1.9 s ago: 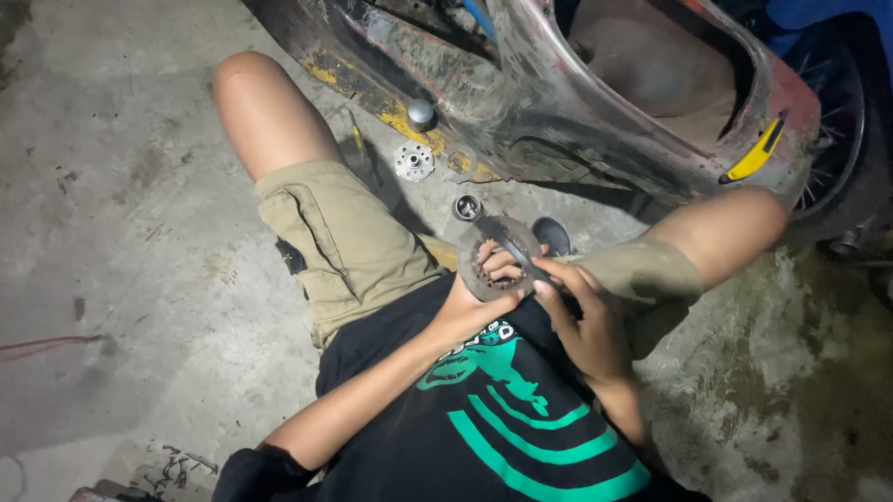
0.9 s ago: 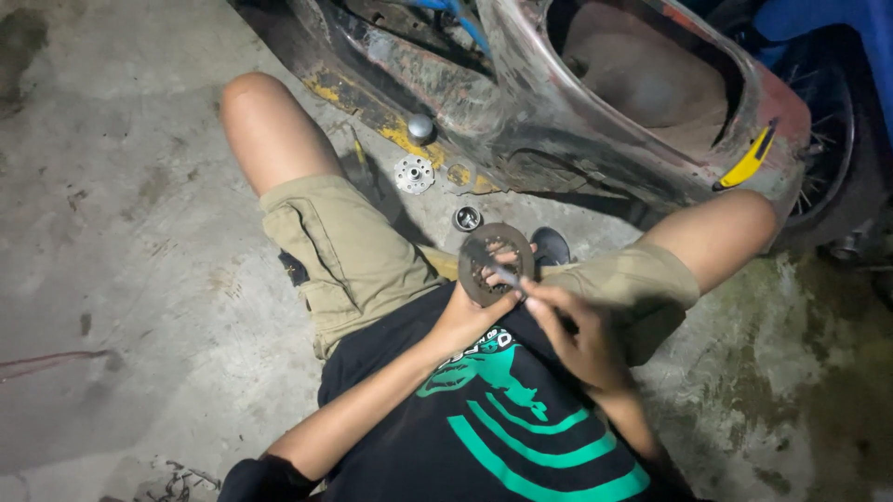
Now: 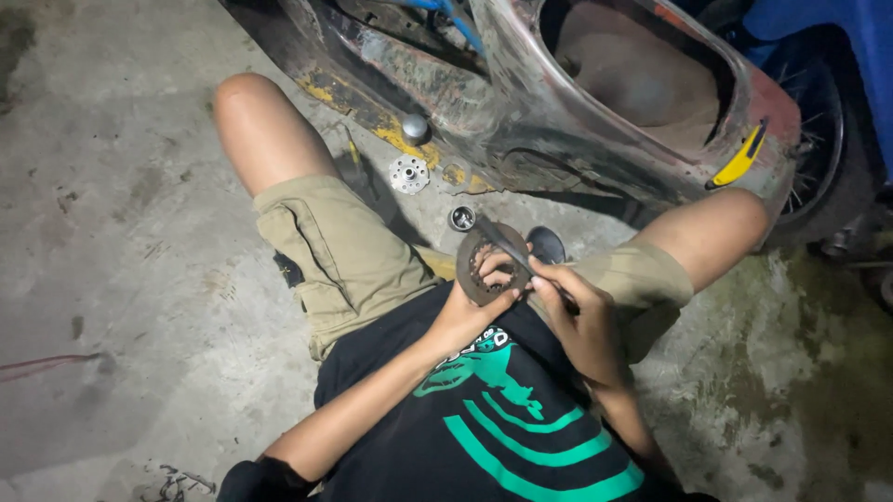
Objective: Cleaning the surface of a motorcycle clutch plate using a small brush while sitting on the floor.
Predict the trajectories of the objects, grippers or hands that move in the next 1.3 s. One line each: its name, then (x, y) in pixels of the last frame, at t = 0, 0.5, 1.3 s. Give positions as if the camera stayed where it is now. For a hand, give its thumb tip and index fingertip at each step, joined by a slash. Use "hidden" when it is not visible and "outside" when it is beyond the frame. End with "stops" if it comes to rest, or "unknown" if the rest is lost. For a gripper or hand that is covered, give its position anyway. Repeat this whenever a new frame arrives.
small black brush: (516, 252) (495, 283) (571, 236)
left hand: (517, 298)/(512, 260) (515, 298)/(519, 291) (523, 299)/(523, 264)
right hand: (538, 282)/(527, 266) (517, 308)/(512, 291) (560, 269)/(554, 253)

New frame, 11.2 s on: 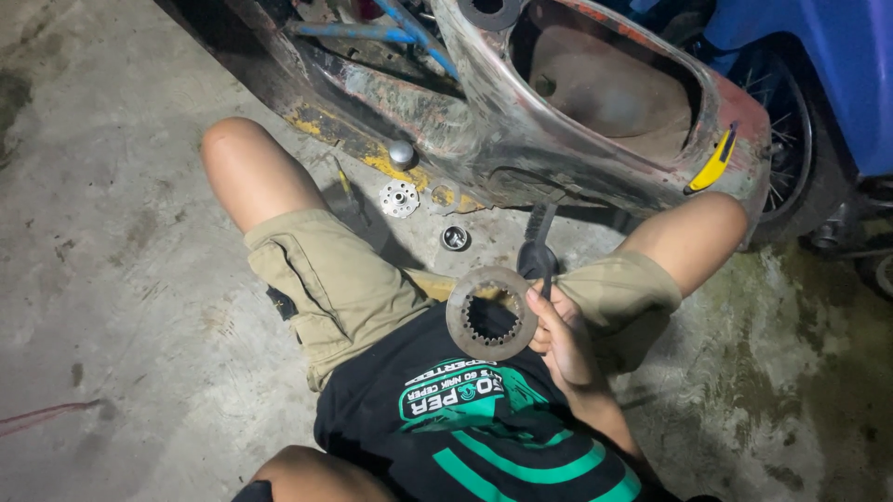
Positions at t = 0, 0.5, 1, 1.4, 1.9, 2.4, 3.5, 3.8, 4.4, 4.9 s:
round toothed metal clutch plate: (491, 314) (492, 312) (499, 313) (523, 296) (503, 285) (500, 281) (495, 280) stops
small black brush: (543, 255) (541, 255) (555, 253) (588, 243) (580, 239) (525, 274) (503, 295) (487, 301) (501, 285) (493, 292)
right hand: (527, 290)/(528, 299) (528, 290)/(529, 300) (539, 292)/(541, 299) (571, 289)/(566, 291) (576, 282)/(593, 250) (553, 319)/(538, 290) (538, 325)/(521, 294) (529, 327)/(512, 300) (533, 324)/(515, 295) (539, 323)/(518, 299)

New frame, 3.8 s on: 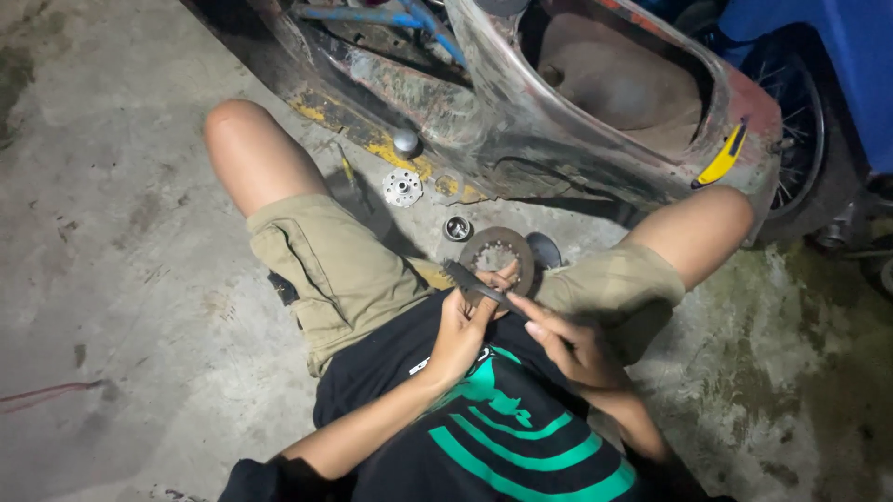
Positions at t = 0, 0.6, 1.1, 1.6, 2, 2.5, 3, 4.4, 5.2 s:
small black brush: (491, 293) (506, 277) (497, 284) (513, 274) (492, 286) (494, 287) (505, 278) (514, 260) (490, 284)
left hand: (496, 289)/(504, 282) (498, 287)/(507, 282) (496, 286)/(505, 282) (497, 288)/(507, 286) (495, 285)/(504, 283) (496, 289)/(504, 285) (494, 287)/(502, 284) (493, 289)/(496, 269) (478, 288)/(450, 272)
right hand: (532, 320)/(516, 293) (537, 317)/(519, 287) (543, 316)/(522, 291) (551, 309)/(534, 281) (534, 315)/(517, 287) (543, 315)/(525, 286) (545, 309)/(526, 281) (551, 294)/(533, 265) (531, 309)/(513, 280)

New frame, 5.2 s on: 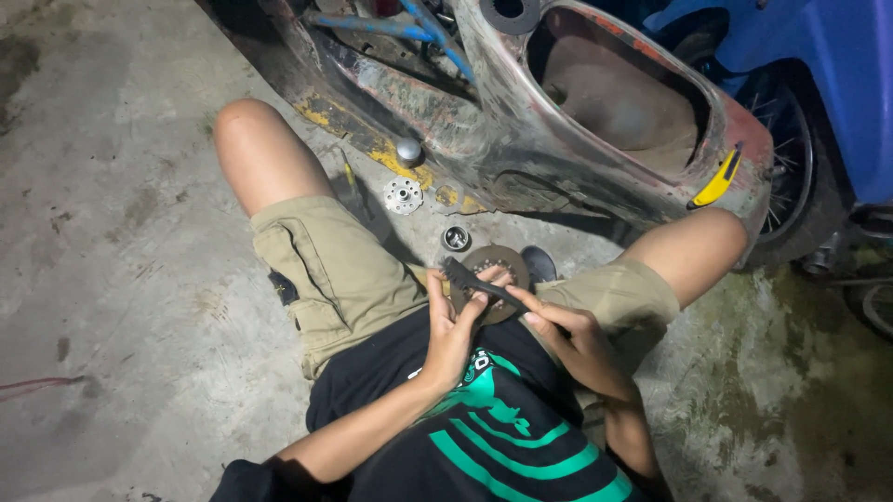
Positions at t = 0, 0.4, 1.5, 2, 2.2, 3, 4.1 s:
small black brush: (493, 290) (488, 287) (509, 281) (484, 306) (491, 293) (498, 287) (501, 284)
left hand: (481, 293)/(454, 277) (479, 293)/(454, 278) (490, 296)/(480, 276) (482, 301)/(469, 274) (483, 299)/(469, 270) (473, 292)/(460, 288) (471, 278)/(461, 286)

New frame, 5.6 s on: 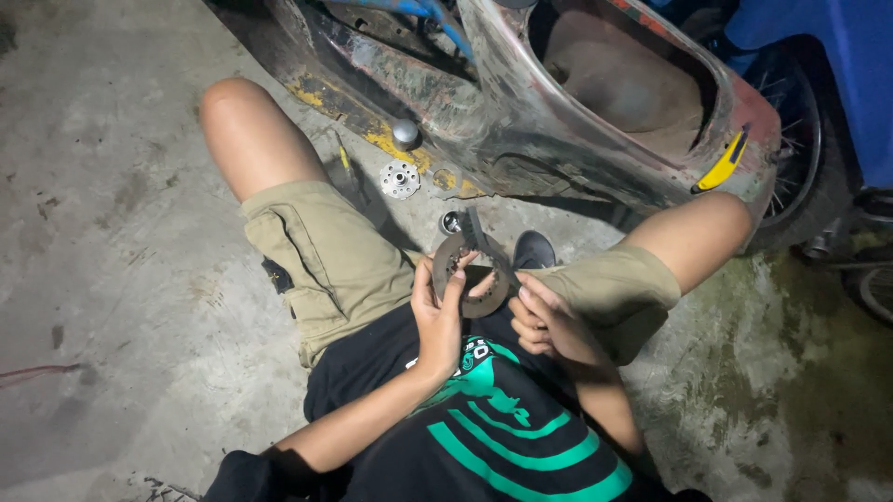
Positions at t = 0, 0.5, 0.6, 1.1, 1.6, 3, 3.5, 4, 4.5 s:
round toothed metal clutch plate: (472, 275) (504, 268) (510, 278) (499, 279) (496, 278) stops
small black brush: (495, 259) (522, 229) (525, 232) (529, 259) (519, 270) (520, 269) (491, 308) (519, 274) (501, 290)
left hand: (463, 268)/(454, 274) (490, 277)/(493, 277) (505, 281)/(511, 284) (505, 282)/(496, 310) (511, 287)/(491, 310) (508, 286)/(492, 310) (505, 286)/(488, 311) (505, 291)/(501, 303) (508, 284)/(491, 308)
right hand: (523, 291)/(508, 271) (552, 267)/(535, 254) (555, 267)/(538, 254) (557, 295)/(548, 267) (546, 302)/(532, 281) (547, 299)/(533, 277) (534, 323)/(516, 301) (549, 302)/(534, 279) (541, 314)/(523, 294)

